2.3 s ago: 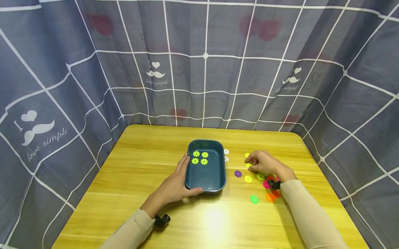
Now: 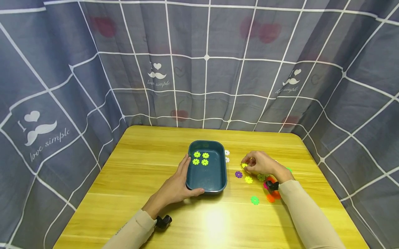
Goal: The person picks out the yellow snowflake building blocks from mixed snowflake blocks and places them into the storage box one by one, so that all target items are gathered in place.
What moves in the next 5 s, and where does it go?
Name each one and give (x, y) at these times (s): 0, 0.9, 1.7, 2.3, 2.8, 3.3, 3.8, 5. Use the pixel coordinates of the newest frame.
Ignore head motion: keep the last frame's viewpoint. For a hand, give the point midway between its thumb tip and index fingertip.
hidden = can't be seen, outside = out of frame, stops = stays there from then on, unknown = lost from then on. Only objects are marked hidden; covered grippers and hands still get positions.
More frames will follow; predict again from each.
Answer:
yellow snowflake block: (244, 165) (242, 162) (237, 159) (232, 159) (228, 159) (223, 159) (215, 160) (202, 163)
right hand: (243, 168) (241, 165) (236, 162) (230, 161) (226, 161) (221, 162) (213, 163) (200, 166)

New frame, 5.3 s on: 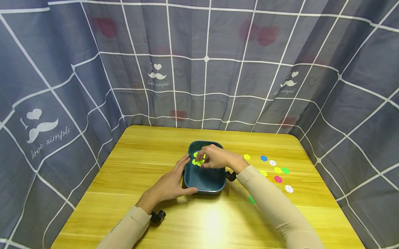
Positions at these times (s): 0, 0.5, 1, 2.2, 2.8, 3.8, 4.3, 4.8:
right hand: (197, 165) (196, 166) (193, 167) (192, 167) (197, 163) (215, 156) (229, 152) (236, 152)

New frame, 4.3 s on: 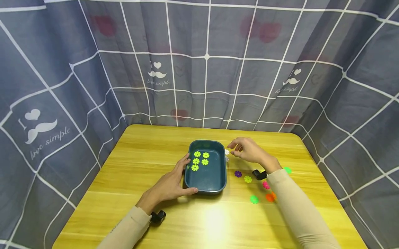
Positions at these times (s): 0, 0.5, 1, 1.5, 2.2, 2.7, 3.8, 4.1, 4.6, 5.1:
yellow snowflake block: (248, 156) (248, 156) (248, 156) (248, 156) (248, 157) (246, 158) (245, 159) (243, 159) (240, 158) (232, 151)
right hand: (229, 152) (237, 151) (243, 155) (244, 157) (245, 158) (246, 159) (244, 161) (244, 160) (241, 157) (232, 151)

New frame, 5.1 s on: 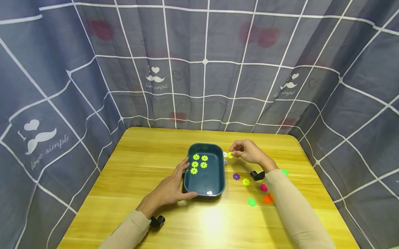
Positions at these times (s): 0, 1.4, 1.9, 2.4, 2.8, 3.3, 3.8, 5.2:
yellow snowflake block: (230, 155) (204, 162) (202, 165) (203, 169) (202, 171) stops
right hand: (231, 154) (202, 160) (200, 164) (200, 168) (199, 170) (199, 171) (200, 168) (220, 165)

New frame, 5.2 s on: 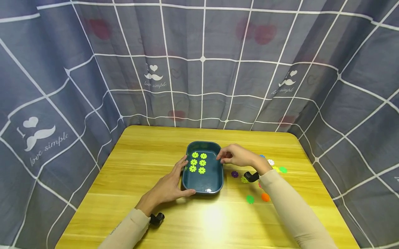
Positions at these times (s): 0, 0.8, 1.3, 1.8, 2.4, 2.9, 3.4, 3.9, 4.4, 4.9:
yellow snowflake block: (244, 180) (244, 180) (244, 180) (244, 178) (244, 178) (244, 177) (244, 176) (244, 175) (242, 173) (239, 169)
right hand: (218, 163) (235, 169) (240, 179) (241, 181) (241, 180) (241, 180) (243, 178) (243, 175) (242, 173) (238, 168)

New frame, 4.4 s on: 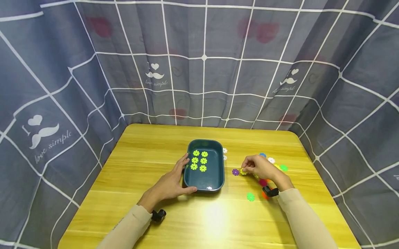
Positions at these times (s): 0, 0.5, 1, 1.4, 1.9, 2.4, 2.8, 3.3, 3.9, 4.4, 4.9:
yellow snowflake block: (243, 172) (240, 167) (235, 165) (230, 162) (224, 161) (217, 160) (212, 160) (204, 161) (198, 165) (196, 168) (193, 172)
right hand: (242, 171) (238, 167) (234, 165) (229, 162) (223, 161) (215, 160) (210, 160) (203, 160) (197, 164) (195, 166) (194, 170)

